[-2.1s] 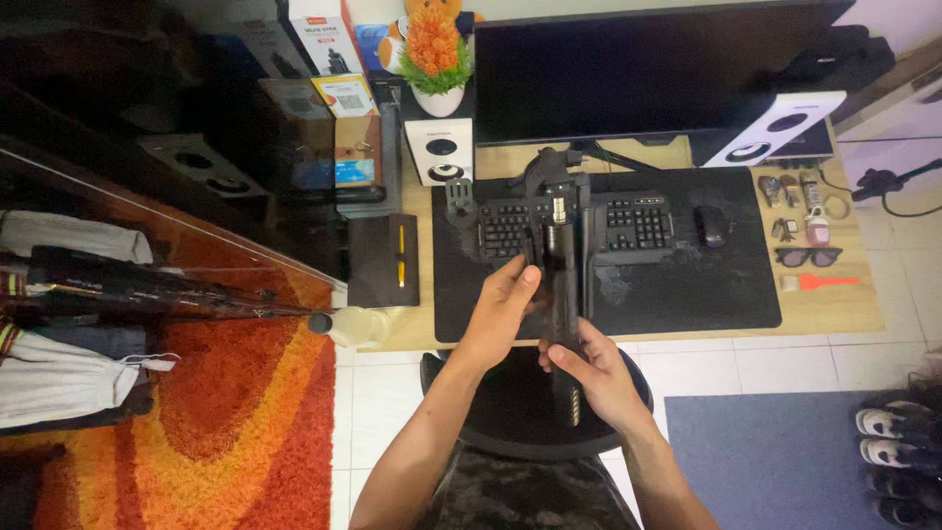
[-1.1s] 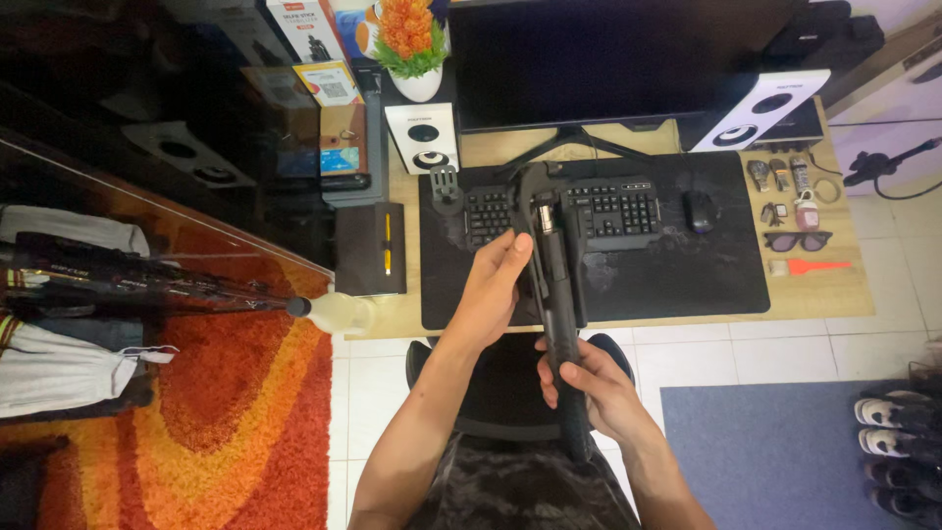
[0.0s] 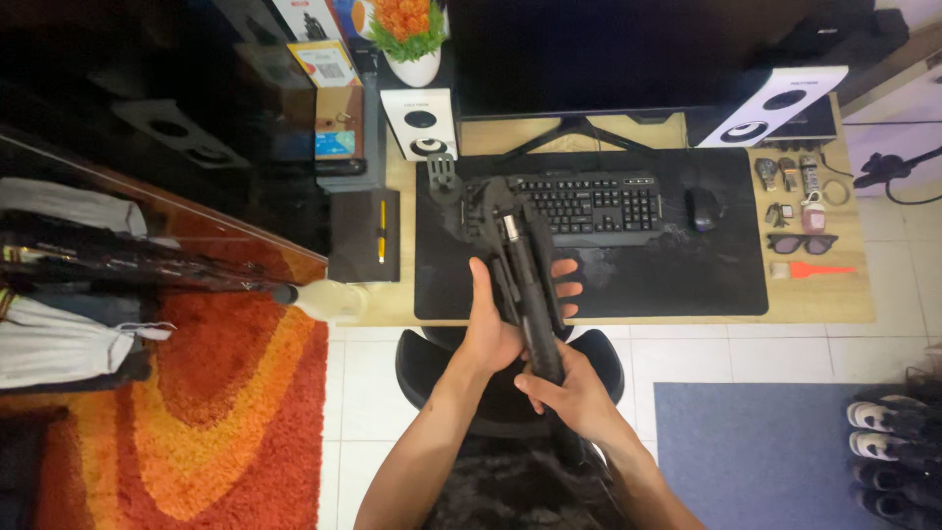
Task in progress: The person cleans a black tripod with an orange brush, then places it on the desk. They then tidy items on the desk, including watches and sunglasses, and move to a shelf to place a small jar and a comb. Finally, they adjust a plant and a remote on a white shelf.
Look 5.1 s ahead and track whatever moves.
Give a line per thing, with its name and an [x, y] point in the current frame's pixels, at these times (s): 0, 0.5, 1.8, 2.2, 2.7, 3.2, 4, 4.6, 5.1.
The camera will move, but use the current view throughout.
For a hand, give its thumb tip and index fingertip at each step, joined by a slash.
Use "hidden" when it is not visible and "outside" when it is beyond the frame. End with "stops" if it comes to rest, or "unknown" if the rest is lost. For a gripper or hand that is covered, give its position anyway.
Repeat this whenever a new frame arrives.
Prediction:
black tripod: [536, 312] [544, 364] [707, 396] [757, 331] [783, 309] [797, 283] [785, 267] [771, 263] [786, 255]
orange brush: [811, 269] [811, 269] [811, 269] [821, 269] [835, 288] [910, 254] [899, 293] [925, 291] outside
left hand: [465, 259]/[560, 257] [477, 311]/[517, 288] [651, 366]/[650, 345] [698, 325]/[686, 305] [723, 310]/[706, 290] [746, 277]/[726, 254] [739, 250]/[725, 230] [735, 262]/[701, 223] [754, 269]/[719, 224]
right hand: [519, 380]/[522, 363] [558, 435]/[555, 411] [799, 344]/[786, 332] [829, 260]/[829, 283] [844, 269]/[847, 279] [930, 263]/[924, 251] [896, 294]/[888, 290] [932, 312]/[925, 299] outside

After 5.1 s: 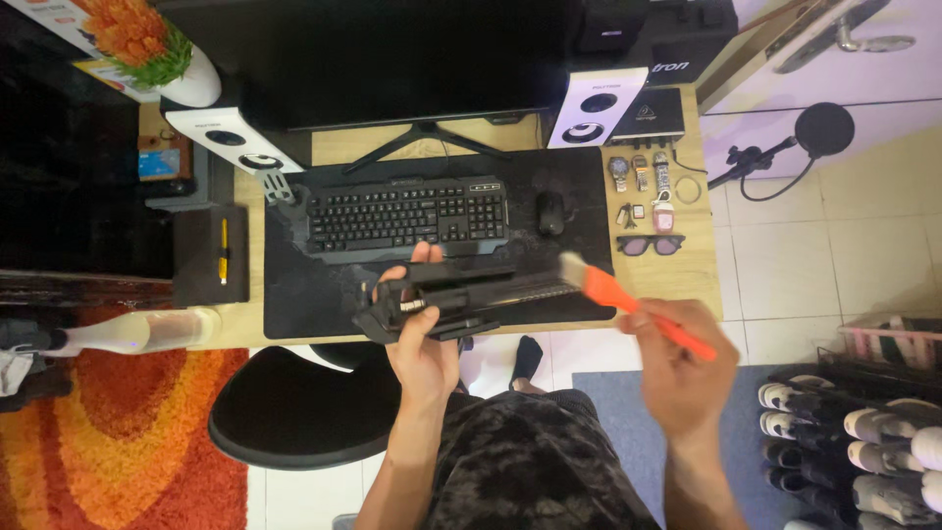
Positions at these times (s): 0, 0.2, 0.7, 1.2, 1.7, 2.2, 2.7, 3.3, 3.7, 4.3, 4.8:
black tripod: [474, 296] [480, 303] [481, 314] [469, 316] [470, 338] [476, 328] [474, 326] [502, 320] [481, 283] [467, 311] [405, 301]
orange brush: [637, 306] [543, 345] [683, 297] [632, 305] [547, 338] [610, 325] [633, 294] [580, 352] [548, 340] [539, 324] [549, 265]
left hand: [436, 313]/[402, 268] [453, 326]/[416, 284] [450, 344]/[421, 303] [451, 346]/[427, 304] [439, 349]/[439, 301] [437, 343]/[434, 297] [434, 350]/[437, 303] [423, 273]/[434, 214] [426, 247]/[460, 242] [415, 292]/[411, 276] [356, 320]/[341, 299]
right hand: [637, 320]/[629, 313] [574, 359]/[564, 353] [686, 298]/[681, 288] [638, 308]/[634, 298] [569, 361]/[563, 346] [620, 335]/[612, 321] [647, 287]/[638, 289] [540, 396]/[528, 376] [520, 345]/[536, 311] [525, 336]/[532, 303] [551, 252]/[552, 256]

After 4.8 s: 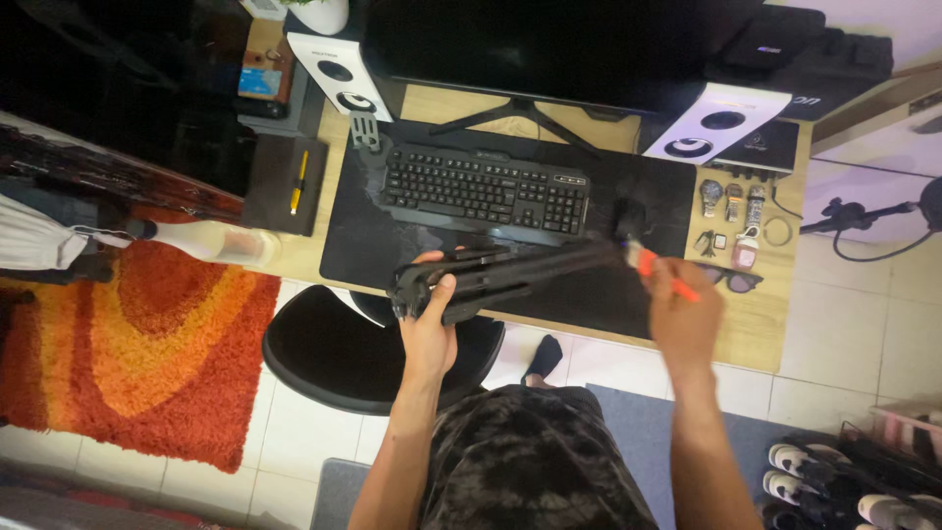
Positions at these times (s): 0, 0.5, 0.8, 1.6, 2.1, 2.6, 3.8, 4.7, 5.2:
black tripod: [500, 274] [476, 278] [495, 278] [522, 268] [533, 269] [540, 271] [552, 272] [543, 298] [567, 302]
orange brush: [662, 274] [604, 265] [594, 284] [695, 289] [687, 284] [607, 339] [614, 316] [661, 298] [708, 269]
left hand: [450, 282]/[437, 257] [450, 298]/[432, 269] [474, 306]/[457, 275] [463, 285]/[448, 254] [471, 281]/[461, 260] [475, 278]/[469, 260] [523, 300]/[505, 265] [544, 329]/[552, 283] [553, 345]/[556, 303]
right hand: [659, 261]/[653, 265] [609, 259]/[603, 258] [590, 281]/[581, 279] [678, 290]/[682, 280] [667, 282]/[668, 274] [589, 360]/[581, 351] [591, 339]/[589, 325] [638, 315]/[641, 308] [695, 273]/[694, 272]

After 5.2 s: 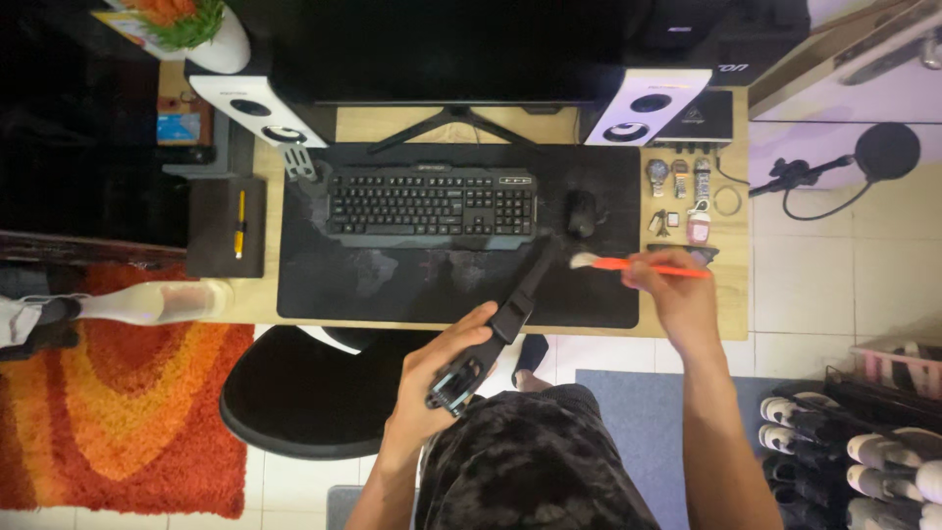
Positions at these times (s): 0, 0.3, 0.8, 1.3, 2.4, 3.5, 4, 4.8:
black tripod: [500, 327] [481, 317] [483, 320] [512, 334] [539, 342] [465, 374] [414, 411] outside
orange brush: [642, 266] [703, 299] [693, 288] [682, 285] stops
left hand: [492, 373]/[487, 331] [470, 345]/[457, 312] [471, 336]/[449, 308] [498, 348]/[472, 320] [526, 350]/[507, 325] [466, 387]/[427, 354] [435, 476]/[369, 384] outside
right hand: [637, 267]/[637, 265] [708, 286]/[709, 287] [701, 279]/[703, 274] [692, 278]/[693, 283] [694, 291]/[690, 279] [523, 360]/[518, 330] [471, 413]/[460, 377] [300, 469]/[268, 443]

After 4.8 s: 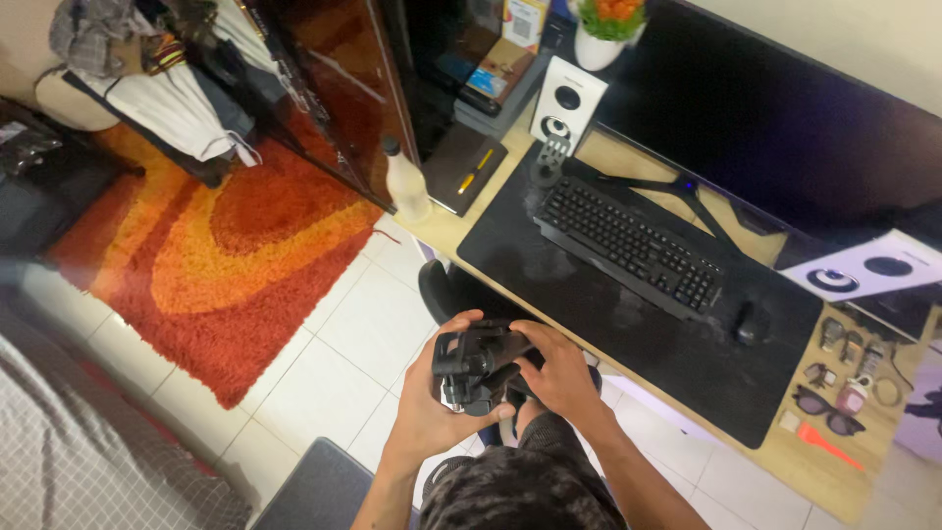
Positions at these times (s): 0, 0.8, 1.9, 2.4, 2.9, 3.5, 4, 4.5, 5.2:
black tripod: [483, 364] [463, 275] [526, 104] [537, 64] [540, 64] [536, 77] [532, 83] stops
left hand: [511, 411]/[473, 321] [479, 287]/[435, 211] [503, 103]/[491, 41] [494, 38]/outside [514, 46]/[524, 14] [514, 56]/[525, 26] [510, 63]/[522, 37] [505, 68]/[516, 42] [503, 70]/[515, 43]
right hand: [519, 362]/[515, 324] [478, 294]/[472, 259] [510, 108]/[526, 90] [523, 62]/[535, 43] [528, 56]/[537, 42] [529, 77]/[541, 60] [524, 81]/[536, 67] [518, 83]/[529, 66] [516, 84]/[538, 64]

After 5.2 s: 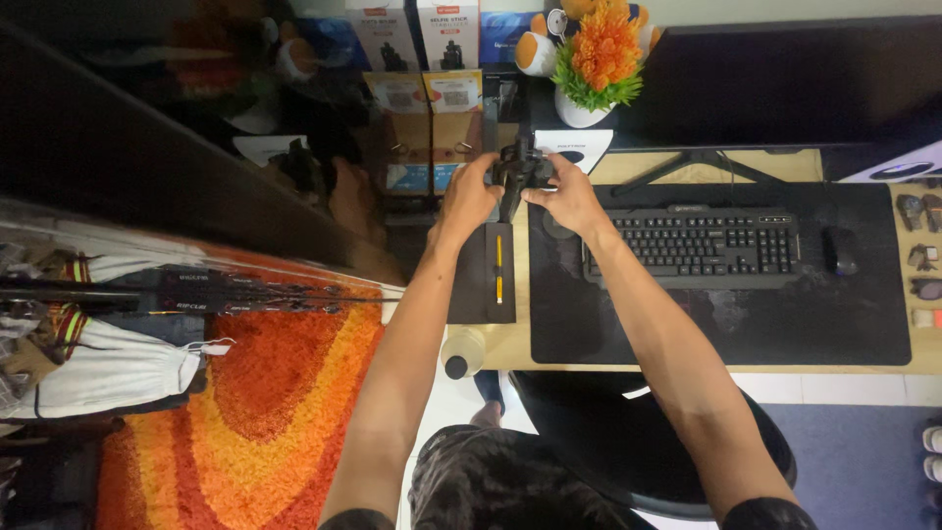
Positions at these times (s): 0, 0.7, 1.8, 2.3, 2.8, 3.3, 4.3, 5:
left hand: [501, 190]/[496, 153] [500, 223]/[482, 196] [520, 482]/[512, 432] outside outside outside outside outside
right hand: [525, 196]/[531, 157] [544, 220]/[557, 185] [714, 457]/[731, 399] outside outside outside outside outside

